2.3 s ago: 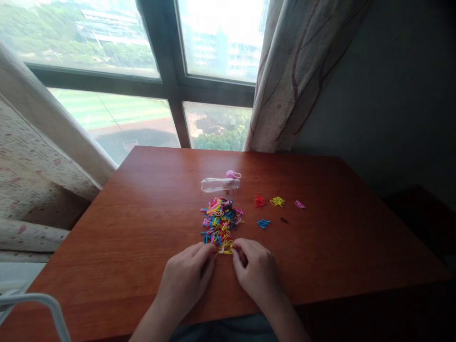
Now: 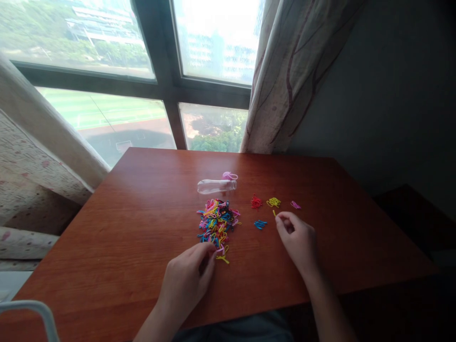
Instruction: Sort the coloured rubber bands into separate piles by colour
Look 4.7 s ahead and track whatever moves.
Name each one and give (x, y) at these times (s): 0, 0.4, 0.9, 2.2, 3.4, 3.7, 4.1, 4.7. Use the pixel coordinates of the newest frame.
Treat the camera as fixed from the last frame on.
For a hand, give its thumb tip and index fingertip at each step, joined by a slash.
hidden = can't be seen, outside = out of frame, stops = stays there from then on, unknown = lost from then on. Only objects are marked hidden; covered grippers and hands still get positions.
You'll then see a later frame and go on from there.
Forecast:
yellow band: (274, 213) (276, 204) hidden hidden hidden hidden hidden hidden
pink band: (220, 251) (220, 251) (220, 251) (252, 239) hidden hidden hidden hidden
right hand: (278, 218)/(276, 220) (281, 205)/(279, 206) (246, 243)/(243, 245) (259, 243)/(254, 244) (273, 227)/(268, 226) (255, 240)/(250, 238) (252, 242)/(246, 241) (252, 242)/(246, 243)

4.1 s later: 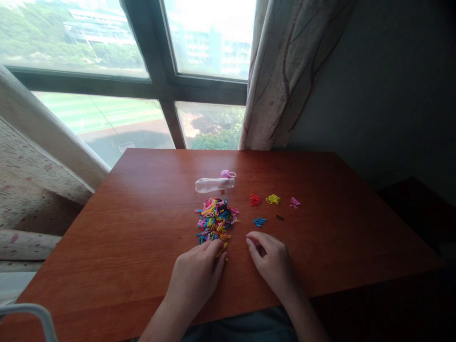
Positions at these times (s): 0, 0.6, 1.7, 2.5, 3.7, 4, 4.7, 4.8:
orange-yellow band: hidden (222, 243) hidden (268, 190) stops
yellow band: (226, 258) (226, 258) (226, 258) (226, 258) (224, 257) (225, 255) (230, 249) (230, 249)
left hand: (221, 253)/(222, 253) (216, 251)/(218, 252) (252, 203)/(251, 205) (261, 198)/(262, 199) (212, 261)/(220, 256) (210, 260)/(217, 259) (210, 253)/(215, 251) (210, 252)/(215, 251)
right hand: (251, 240)/(245, 239) (251, 240)/(245, 241) (251, 241)/(245, 242) (251, 241)/(244, 241) (233, 259)/(231, 265) (234, 258)/(231, 264) (239, 253)/(237, 260) (239, 253)/(237, 260)

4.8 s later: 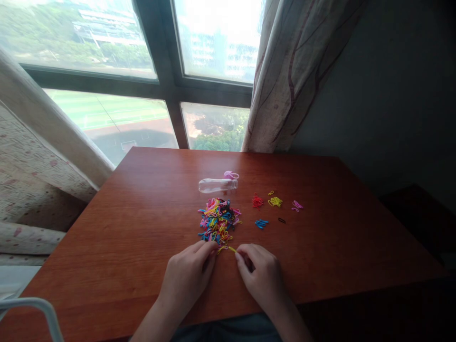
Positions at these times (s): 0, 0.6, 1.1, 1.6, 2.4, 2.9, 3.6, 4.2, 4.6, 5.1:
yellow band: (232, 249) (232, 249) (258, 227) (284, 197) hidden hidden hidden hidden hidden hidden
blue band: hidden hidden hidden hidden hidden hidden (202, 242) (200, 241) (200, 241) (266, 222)
left hand: (212, 252)/(217, 251) (216, 251)/(219, 251) (212, 251)/(216, 249) (205, 251)/(208, 248) (204, 252)/(209, 248) (207, 248)/(209, 233) (201, 249)/(203, 240) (195, 247)/(197, 246) (197, 246)/(197, 246) (258, 226)/(258, 228)
right hand: (241, 254)/(239, 261) (241, 254)/(239, 261) (265, 232)/(262, 235) (287, 201)/(287, 203) (275, 207)/(273, 210) (246, 238)/(242, 241) (246, 239)/(242, 243) (247, 240)/(243, 243) (246, 249)/(241, 252) (246, 257)/(244, 264)

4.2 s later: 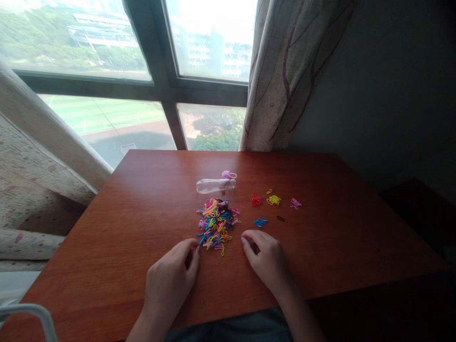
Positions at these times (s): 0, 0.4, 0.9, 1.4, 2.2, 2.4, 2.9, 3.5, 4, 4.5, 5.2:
blue band: (199, 242) (199, 242) (265, 221) hidden hidden hidden hidden hidden hidden hidden hidden
pink band: (217, 247) (217, 247) hidden hidden hidden hidden (221, 249) (226, 251) (245, 240) (295, 208) (294, 207)
left hand: (194, 248)/(196, 247) (196, 247)/(196, 247) (256, 226)/(257, 227) (247, 224)/(246, 228) (211, 250)/(215, 249) (214, 257)/(219, 252) (214, 254)/(217, 254) (213, 251)/(215, 251) (213, 254)/(216, 252) stops
right hand: (246, 239)/(242, 243) (245, 248)/(240, 252) (246, 256)/(243, 264) (244, 254)/(241, 262) (230, 250)/(225, 251) (229, 252)/(224, 251) (229, 251)/(226, 256) (236, 254)/(232, 259) (252, 246)/(250, 251) (299, 212)/(299, 213) (297, 211)/(298, 214)

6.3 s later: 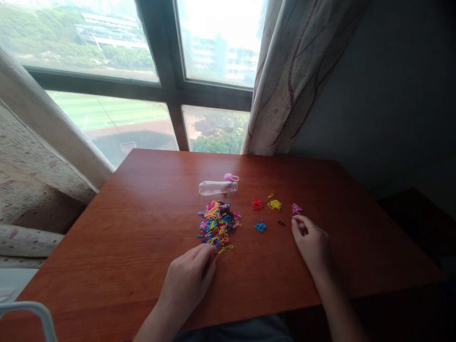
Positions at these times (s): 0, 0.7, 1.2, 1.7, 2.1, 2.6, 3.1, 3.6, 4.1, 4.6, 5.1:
orange-yellow band: (220, 251) (274, 194) (272, 193) hidden hidden hidden hidden hidden hidden hidden hidden
yellow band: (229, 247) (229, 247) (229, 247) (229, 247) (229, 247) (229, 247) (229, 247) (228, 247) (241, 238) (277, 205) hidden
left hand: (212, 257)/(215, 258) (268, 201)/(268, 203) (269, 202)/(266, 194) unknown
right hand: (294, 220)/(293, 219) (265, 243)/(258, 243) (265, 243)/(258, 242) (264, 243)/(258, 242) (264, 244)/(258, 243) (263, 243)/(258, 243) (247, 247)/(240, 247) (237, 249)/(232, 250) (249, 241)/(245, 244) (281, 207)/(280, 208) (264, 225)/(261, 226)

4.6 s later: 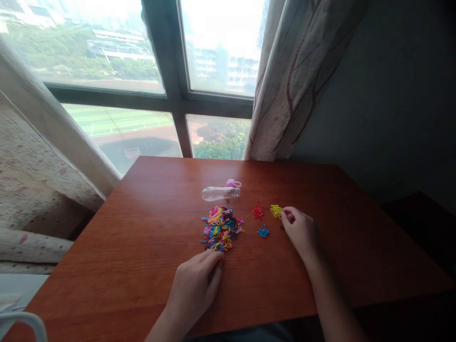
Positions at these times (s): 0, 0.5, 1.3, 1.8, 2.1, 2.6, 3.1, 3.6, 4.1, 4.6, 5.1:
yellow band: hidden hidden hidden (235, 243) (237, 247) (240, 259) (241, 263) (242, 260) (242, 258) (253, 250) (263, 238)
red band: hidden hidden hidden (230, 243) (230, 245) (231, 258) (236, 257) (236, 250) (262, 205) hidden hidden
left hand: (216, 264)/(224, 262) (214, 263)/(223, 259) (215, 260)/(221, 259) (216, 263)/(225, 256) (216, 263)/(225, 255) (220, 264)/(226, 263) (230, 263)/(234, 261) (228, 256)/(232, 257) (258, 203)/(259, 205) (253, 209)/(253, 210) (211, 264)/(218, 262)
right hand: (284, 212)/(282, 214) (267, 230)/(264, 232) (227, 257)/(230, 250) (242, 248)/(236, 249) (244, 251)/(238, 251) (249, 265)/(243, 266) (251, 268)/(245, 271) (250, 265)/(246, 269) (251, 264)/(247, 269) (259, 256)/(254, 258) (270, 244)/(266, 246)

